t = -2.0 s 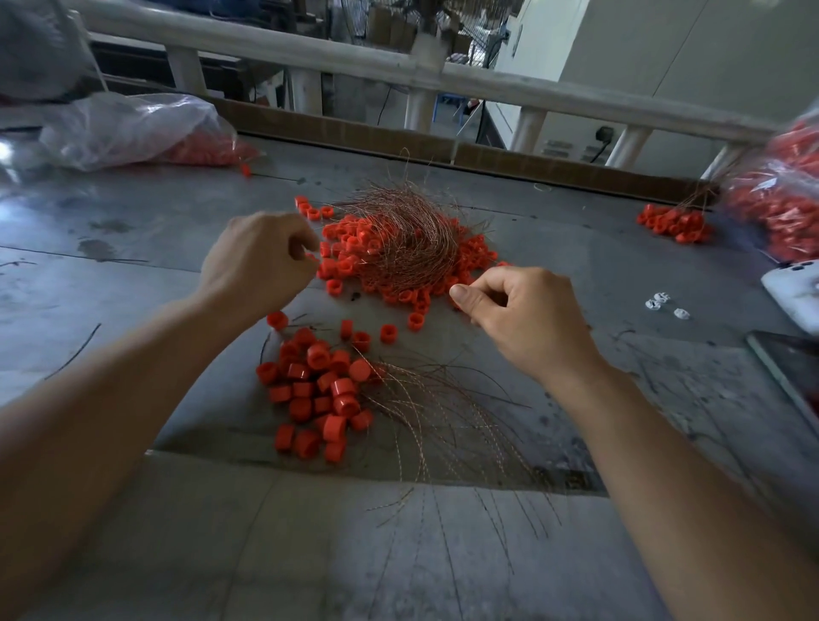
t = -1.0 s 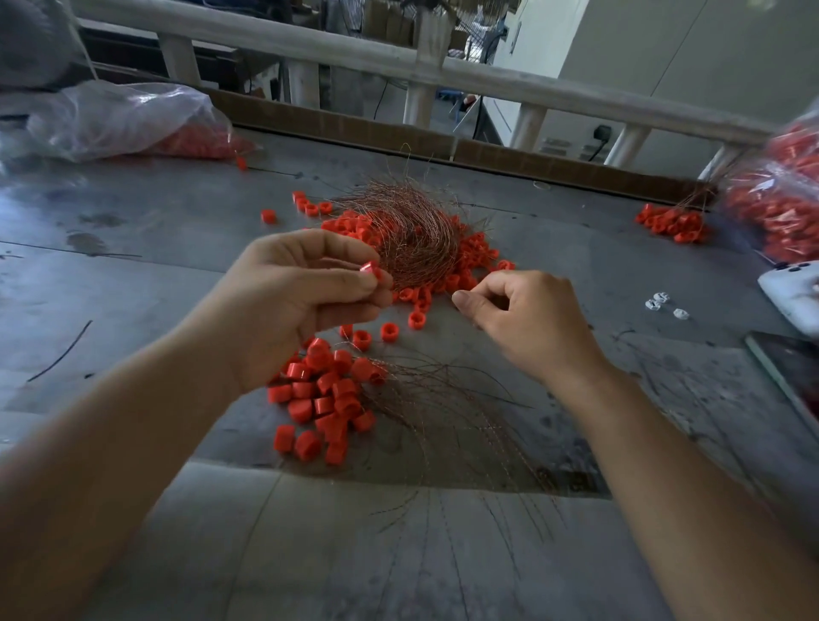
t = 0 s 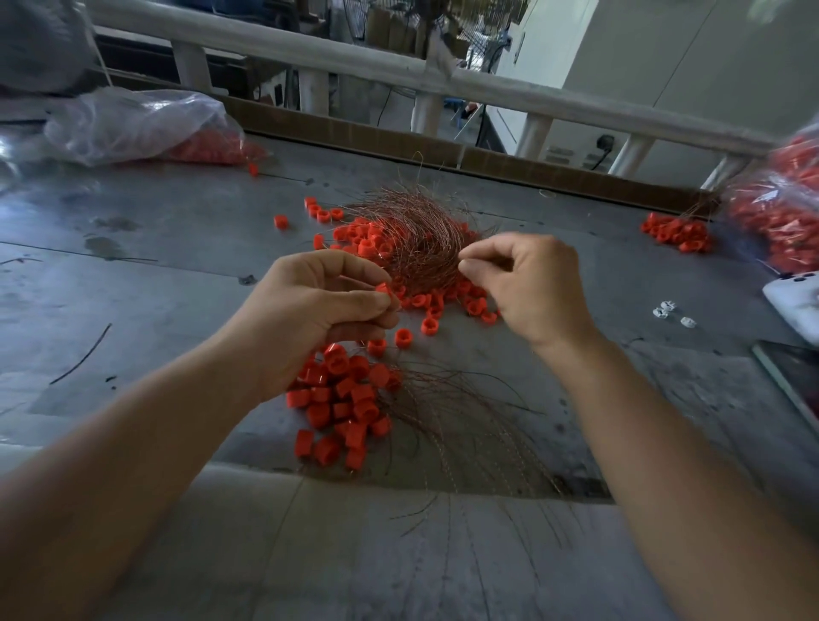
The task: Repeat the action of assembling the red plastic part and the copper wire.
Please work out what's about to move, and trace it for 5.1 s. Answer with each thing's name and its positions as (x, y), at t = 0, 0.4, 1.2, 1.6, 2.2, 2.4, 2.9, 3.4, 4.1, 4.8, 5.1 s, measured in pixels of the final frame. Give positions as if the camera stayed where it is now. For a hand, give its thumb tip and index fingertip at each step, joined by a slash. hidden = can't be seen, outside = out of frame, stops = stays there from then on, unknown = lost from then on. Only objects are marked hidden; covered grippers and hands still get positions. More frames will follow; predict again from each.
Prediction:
red plastic cap: (383, 291) (391, 291) (411, 291) (414, 289) stops
thin copper wire: (453, 261) (435, 272) (510, 237) (442, 271) (432, 293) (432, 297) (438, 294) (436, 295) (437, 292) (469, 280) (441, 313)
left hand: (389, 305)/(393, 283) (422, 335)/(452, 301) (404, 318)/(422, 281) (405, 318)/(423, 281) (404, 317)/(437, 272) (402, 317)/(435, 270) (402, 313)/(439, 267) (401, 312)/(437, 263) (400, 310)/(436, 277) (401, 305)/(435, 284) (403, 304)/(438, 282)
right hand: (455, 258)/(454, 248) (429, 276)/(435, 265) (514, 220)/(524, 164) (450, 268)/(451, 254) (437, 294)/(431, 285) (437, 297)/(430, 287) (441, 298)/(440, 291) (438, 301)/(436, 294) (431, 301)/(453, 282) (516, 272)/(518, 279) (486, 308)/(483, 302)

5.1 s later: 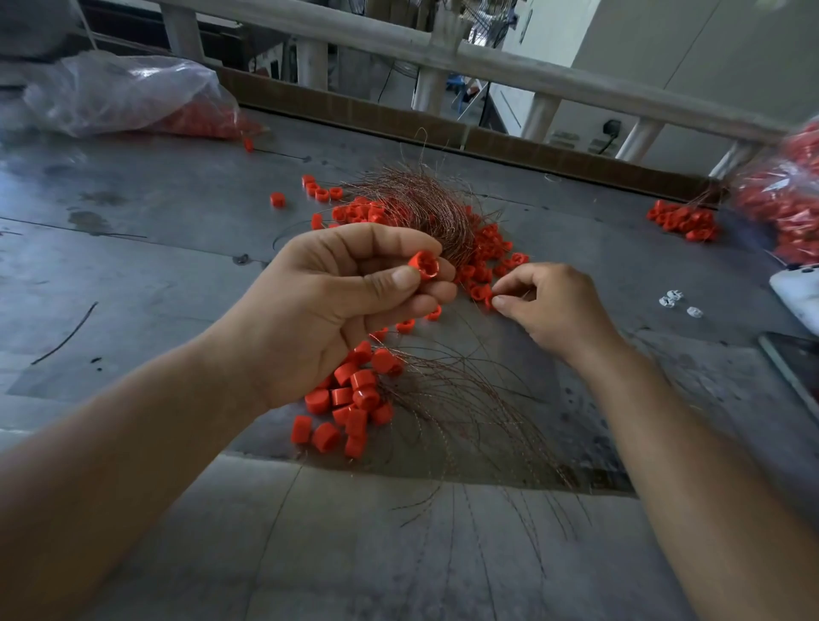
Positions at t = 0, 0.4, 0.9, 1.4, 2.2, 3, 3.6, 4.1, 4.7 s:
red plastic cap: (424, 266) (424, 271) (425, 288) (419, 286) (420, 292) (432, 301) hidden hidden (364, 281)
thin copper wire: (450, 297) (453, 306) (441, 329) (435, 332) (433, 341) (442, 355) hidden hidden (412, 295)
small red plastic insert: (490, 302) (486, 304) (479, 277) (433, 279) (421, 290) (442, 304) hidden hidden (382, 287)
left hand: (409, 287)/(448, 264) (409, 293)/(448, 272) (418, 309)/(454, 279) (417, 309)/(434, 277) (421, 311)/(441, 281) (422, 320)/(446, 277) (451, 333)/(461, 245) (436, 306)/(447, 243) (380, 274)/(409, 242)
right hand: (490, 295)/(488, 289) (486, 294)/(486, 292) (477, 273)/(465, 267) (423, 297)/(425, 260) (414, 302)/(417, 257) (411, 313)/(403, 259) (415, 318)/(409, 318) (384, 328)/(397, 270) (425, 303)/(425, 306)

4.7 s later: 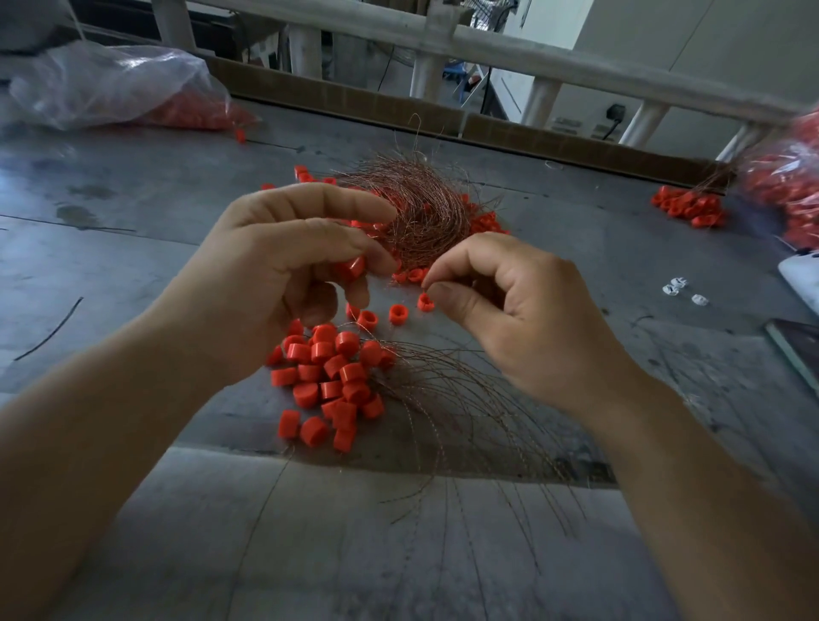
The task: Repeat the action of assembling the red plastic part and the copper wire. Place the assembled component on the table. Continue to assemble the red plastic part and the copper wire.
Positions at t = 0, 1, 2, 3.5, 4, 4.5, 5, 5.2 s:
red plastic cap: hidden hidden (350, 256) (362, 266) (363, 267) (366, 269) (373, 266) (392, 275)
left hand: (369, 260)/(398, 226) (341, 259)/(350, 232) (366, 261)/(374, 246) (383, 274)/(389, 261) (383, 277)/(395, 264) (380, 277)/(393, 268) (390, 279)/(415, 256) (404, 288)/(420, 269)
right hand: (418, 290)/(417, 293) (418, 311)/(420, 314) (441, 286)/(435, 270) (451, 271)/(441, 250) (431, 274)/(419, 251) (420, 284)/(409, 266) (423, 261)/(416, 252) (414, 268)/(410, 259)

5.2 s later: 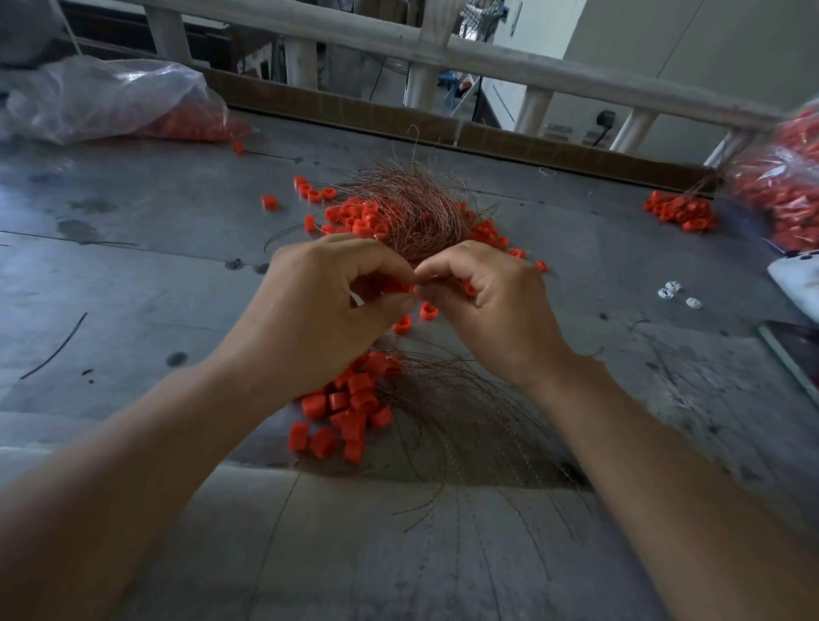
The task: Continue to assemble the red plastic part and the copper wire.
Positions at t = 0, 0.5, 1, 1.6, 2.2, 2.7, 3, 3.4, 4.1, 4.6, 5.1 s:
red plastic cap: (395, 287) (385, 266) (389, 256) (393, 241) (408, 275) (417, 270) (423, 269) (429, 269) (427, 265) (421, 261) (418, 266)
thin copper wire: (416, 283) (422, 272) (422, 202) (451, 214) (433, 264) (440, 263) (440, 263) (446, 262) (448, 270) (441, 275) (447, 269)
left hand: (408, 299)/(423, 281) (421, 269)/(435, 257) (368, 207)/(377, 197) (428, 276)/(428, 220) (426, 304)/(427, 257) (427, 305)/(452, 253) (430, 298)/(454, 249) (411, 291)/(450, 231) (429, 304)/(450, 244) (410, 288)/(440, 253) (423, 306)/(443, 253)
right hand: (417, 279)/(412, 270) (422, 280)/(418, 280) (472, 213)/(472, 191) (473, 206)/(474, 186) (445, 262)/(436, 257) (446, 263)/(445, 259) (440, 274)/(432, 272) (445, 274)/(441, 270) (439, 279)/(464, 254) (424, 292)/(441, 270) (442, 268)/(455, 268)

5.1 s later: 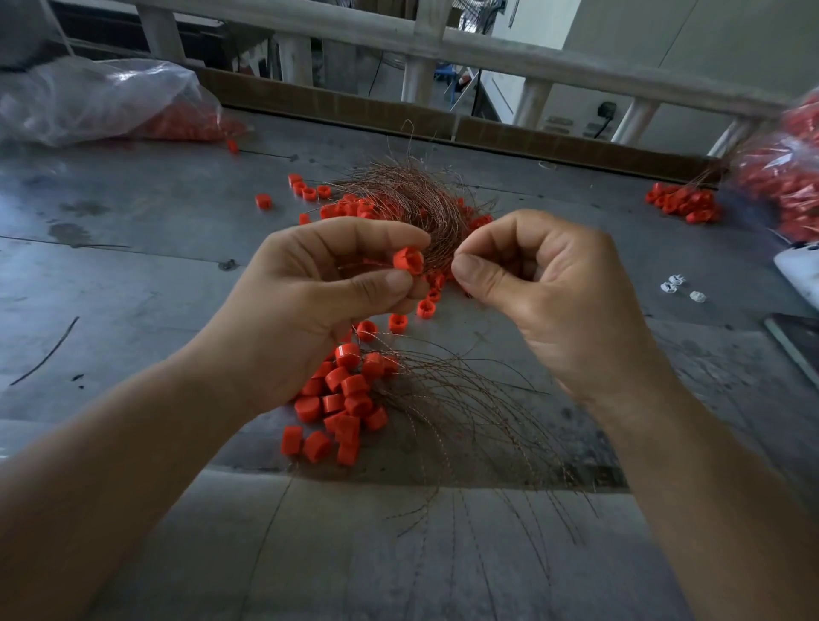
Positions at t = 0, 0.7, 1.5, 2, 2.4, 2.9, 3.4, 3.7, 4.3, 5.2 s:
red plastic cap: (408, 261) (420, 267) (417, 266) (414, 259) (410, 261) (413, 268) (419, 281) (418, 281) (414, 287) (411, 288)
thin copper wire: (439, 264) (439, 272) (436, 273) (436, 271) (468, 251) (449, 299) (444, 321) (442, 321) (433, 326) (426, 336)
small red plastic insert: hidden hidden hidden hidden (481, 294) (487, 291) (481, 252) (476, 248) (446, 252) (409, 281)
left hand: (413, 302)/(434, 247) (420, 309)/(440, 250) (403, 289)/(437, 252) (403, 286)/(434, 257) (397, 285)/(427, 258) (408, 291)/(429, 263) (419, 304)/(440, 280) (422, 306)/(440, 277) (410, 304)/(441, 279) (412, 307)/(428, 277)
right hand: (435, 262)/(447, 263) (426, 276)/(436, 283) (421, 281)/(426, 289) (413, 281)/(440, 278) (505, 230)/(521, 231) (485, 281)/(482, 282) (477, 253)/(477, 247) (481, 256)/(463, 242) (452, 270)/(438, 246) (406, 300)/(400, 258)

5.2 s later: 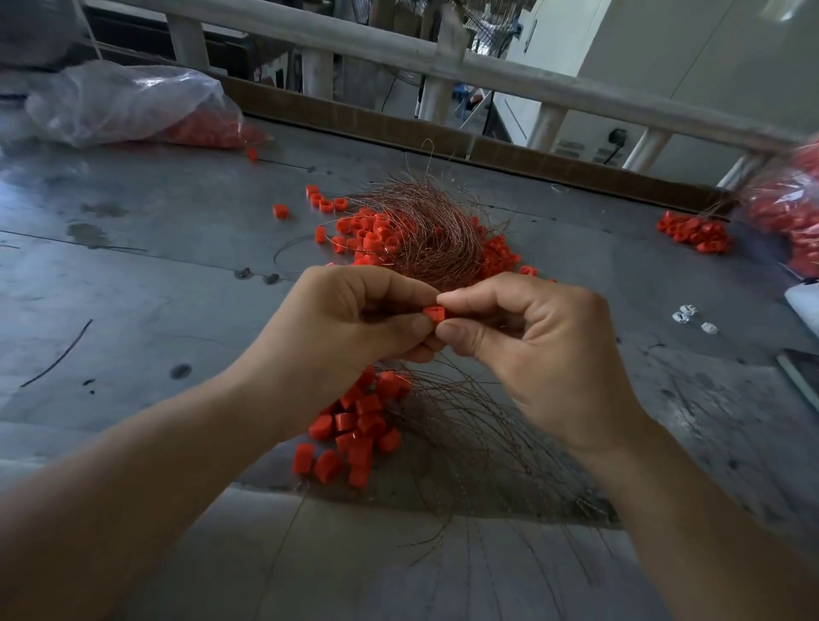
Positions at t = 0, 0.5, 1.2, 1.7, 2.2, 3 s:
red plastic cap: (433, 315) (433, 326) (439, 330) hidden hidden (397, 309)
thin copper wire: (445, 364) (448, 371) (454, 380) hidden hidden (436, 319)
small red plastic insert: (439, 314) (439, 326) (448, 332) hidden hidden (412, 312)
left hand: (433, 334)/(451, 305) (435, 345)/(455, 317) (434, 353)/(463, 332) (459, 354)/(466, 289) (472, 354)/(474, 276) (399, 311)/(438, 269)
right hand: (426, 326)/(424, 285) (429, 338)/(426, 308) (428, 341)/(432, 312) (412, 337)/(411, 344) (405, 340)/(415, 348) (450, 336)/(443, 331)

